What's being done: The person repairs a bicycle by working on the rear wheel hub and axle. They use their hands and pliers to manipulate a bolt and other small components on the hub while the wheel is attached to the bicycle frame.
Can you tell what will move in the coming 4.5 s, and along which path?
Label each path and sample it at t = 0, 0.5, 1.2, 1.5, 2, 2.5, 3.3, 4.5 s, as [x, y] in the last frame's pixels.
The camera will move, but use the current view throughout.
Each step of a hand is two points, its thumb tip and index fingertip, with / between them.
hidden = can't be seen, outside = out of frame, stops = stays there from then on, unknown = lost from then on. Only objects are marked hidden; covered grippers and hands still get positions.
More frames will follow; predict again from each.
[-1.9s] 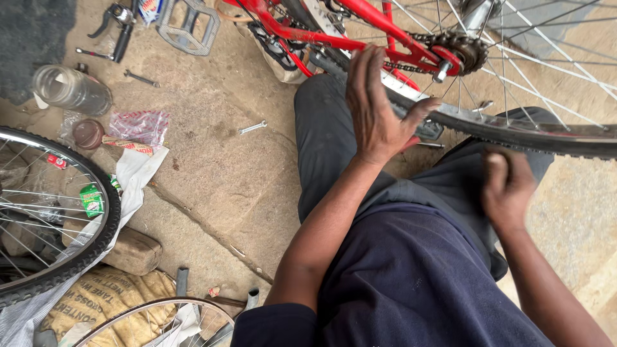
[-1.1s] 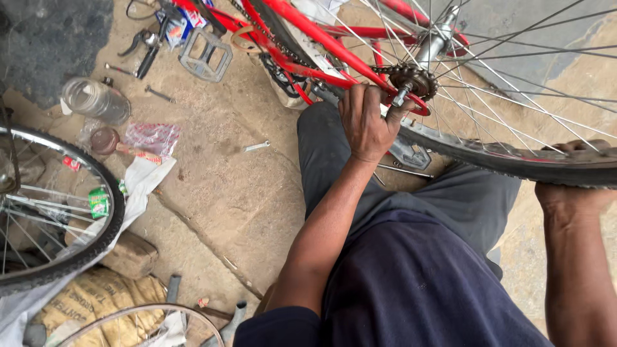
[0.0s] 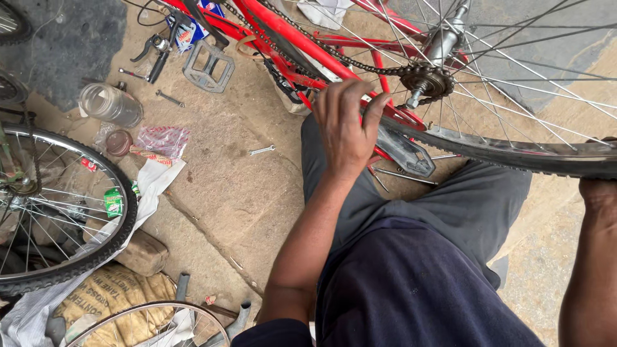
bicycle rear wheel with hub and sprocket: [439, 53] [442, 55] [442, 60] [434, 67] [441, 57] [439, 40] stops
bicycle chain: [337, 56] [317, 40] [308, 59] [296, 81] [290, 66] stops
left hand: [387, 96]/[372, 83] [413, 66]/[410, 43] [425, 140]/[412, 110] [422, 126]/[397, 106] [423, 112]/[403, 102] [421, 100]/[402, 84] [419, 96]/[405, 86] [422, 97]/[396, 95]
right hand: outside/[601, 141] [541, 171]/[595, 152] [446, 150]/[451, 142] [405, 177]/[410, 166] [542, 119]/[551, 101] [519, 0]/outside [480, 9]/[455, 1] [478, 7]/[459, 1]

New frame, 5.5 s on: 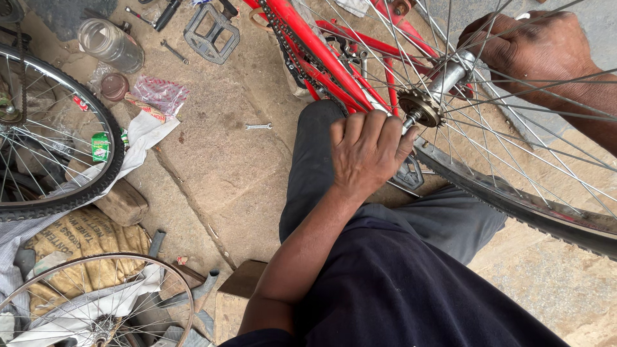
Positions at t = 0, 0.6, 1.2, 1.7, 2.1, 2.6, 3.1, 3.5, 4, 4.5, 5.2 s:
bicycle rear wheel with hub and sprocket: [444, 81] [446, 81] [445, 80] [444, 80] [445, 79] [443, 81] [441, 84] [444, 87] [446, 90] [449, 91] [428, 133]
metal axle nut: [404, 128] [401, 129] [399, 125] [399, 124] [398, 123] [389, 121] hidden hidden hidden hidden hidden
left hand: [419, 131]/[393, 130] [418, 147]/[388, 121] [416, 127]/[400, 102] [415, 133]/[407, 113] [409, 124]/[403, 111] [398, 120]/[392, 105] [418, 129]/[397, 113] [419, 131]/[402, 115] [421, 131]/[402, 121] [416, 136]/[399, 126] [417, 157]/[400, 143]
right hand: [495, 60]/[477, 47] [489, 55]/[474, 45] [494, 59]/[474, 48] [492, 58]/[472, 48] [488, 64]/[473, 48] [480, 57]/[467, 48] [478, 62]/[462, 57] [478, 64]/[465, 57] [477, 69]/[464, 62] [568, 236]/[561, 238] [374, 223]/[380, 215]

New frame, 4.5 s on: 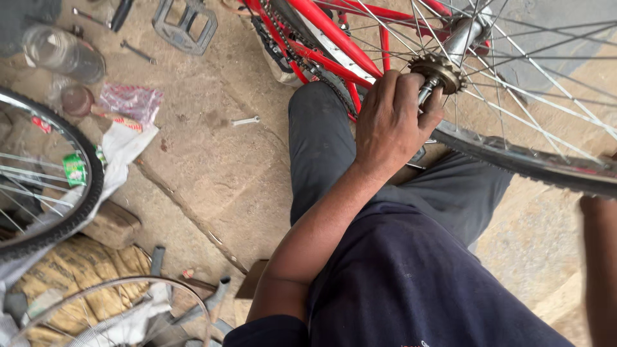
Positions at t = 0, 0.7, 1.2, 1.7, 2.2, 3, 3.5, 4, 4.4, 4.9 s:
bicycle rear wheel with hub and sprocket: [457, 43] [457, 98] [456, 88] [421, 79] [411, 66] [432, 49] [451, 57] [457, 49] [470, 50] [466, 55]
left hand: [440, 94]/[419, 86] [443, 117]/[421, 105] [450, 113]/[431, 95] [455, 95]/[438, 68] [439, 92]/[419, 70] [420, 101]/[400, 94] [425, 103]/[407, 93] [430, 103]/[409, 82] [434, 118]/[439, 93] [439, 95]/[418, 94]
right hand: [589, 179]/[581, 183] [388, 197]/[391, 189] [380, 188]/[386, 178] [381, 178]/[381, 164] [402, 172]/[411, 151] [535, 181]/[550, 170] [443, 146]/[462, 127] [425, 148]/[467, 90] [398, 155]/[459, 20] outside

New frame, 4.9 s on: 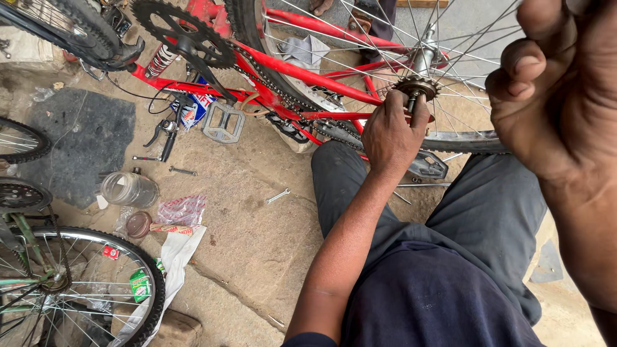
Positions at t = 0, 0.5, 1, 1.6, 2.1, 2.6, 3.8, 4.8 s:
red-handled pliers: hidden hidden hidden hidden hidden hidden [503, 203] [478, 107]
metal washer: hidden hidden [321, 182] [325, 187] [248, 105] hidden hidden hidden
left hand: [424, 99]/[406, 105] [384, 141]/[392, 146] [314, 181]/[318, 186] [315, 165]/[324, 164] [213, 76]/[229, 59] [89, 5]/outside [476, 228]/[462, 177] [412, 95]/[411, 90]
right hand: outside/[552, 19] [439, 141]/[423, 135] [414, 196]/[414, 188] [398, 180]/[395, 169] [387, 164]/[377, 151] [376, 153]/[364, 136] [472, 227]/[481, 200] [502, 142]/[510, 118]

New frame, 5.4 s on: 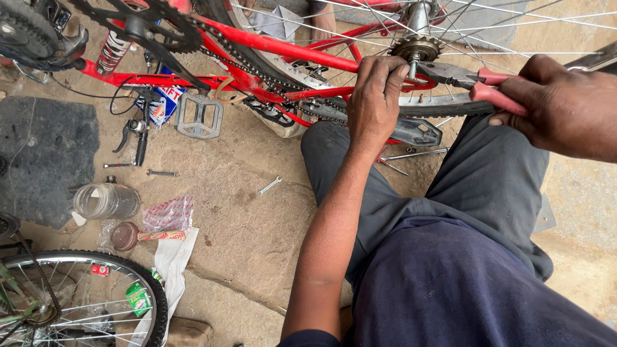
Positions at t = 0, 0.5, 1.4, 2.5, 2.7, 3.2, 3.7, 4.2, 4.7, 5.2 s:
bicycle rear wheel with hub and sprocket: [418, 24] [417, 25] [417, 26] [420, 34] [422, 34] [426, 36] stops
red-handled pliers: [470, 81] [469, 77] [470, 76] [480, 51] [483, 50] [489, 61] [477, 66] [473, 68] [473, 81] [472, 74]
left hand: [405, 69]/[403, 65] [403, 69]/[401, 65] [419, 82]/[402, 65] [420, 77]/[407, 56] [422, 78]/[406, 57] [424, 80]/[409, 60] [404, 67]/[401, 61] [395, 61]/[382, 52] [403, 56]/[381, 44] [408, 56]/[381, 50]
right hand: [501, 120]/[496, 88] [498, 114]/[504, 86] [493, 108]/[504, 84] [511, 49]/[509, 29] [511, 49]/[507, 32] [511, 76]/[514, 48] [514, 92]/[504, 66] [509, 98]/[508, 71] [494, 132]/[499, 91] [498, 113]/[500, 82]

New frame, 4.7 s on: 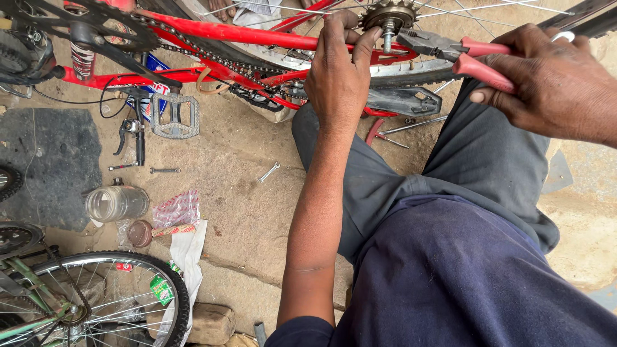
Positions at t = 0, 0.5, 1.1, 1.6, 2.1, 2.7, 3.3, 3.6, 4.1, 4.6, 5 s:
bicycle rear wheel with hub and sprocket: [390, 10] [391, 12] [391, 12] [391, 15] [397, 15] [392, 18] [392, 18] [395, 16] [398, 18] [403, 18] [406, 17]
red-handled pliers: [455, 52] [451, 45] [450, 52] [456, 39] [453, 60] [462, 28] [460, 15] [462, 14] [481, 42] [471, 32] [473, 25]
left hand: [377, 32]/[353, 21] [382, 31]/[354, 28] [381, 29]/[353, 31] [381, 28]/[353, 26] [387, 28]/[355, 17] [387, 24]/[352, 14] [387, 33]/[364, 26] [389, 37]/[367, 27] [386, 38]/[377, 24] [392, 39]/[389, 28] [399, 39]/[391, 30]
right hand: [479, 104]/[482, 61] [481, 84]/[481, 51] [480, 93]/[479, 59] [485, 80]/[488, 57] [474, 101]/[479, 67] [485, 39]/[487, 13] [487, 41]/[488, 11] [488, 55]/[485, 19] [502, 76]/[496, 38] [511, 63]/[497, 37] [503, 37]/[499, 16]

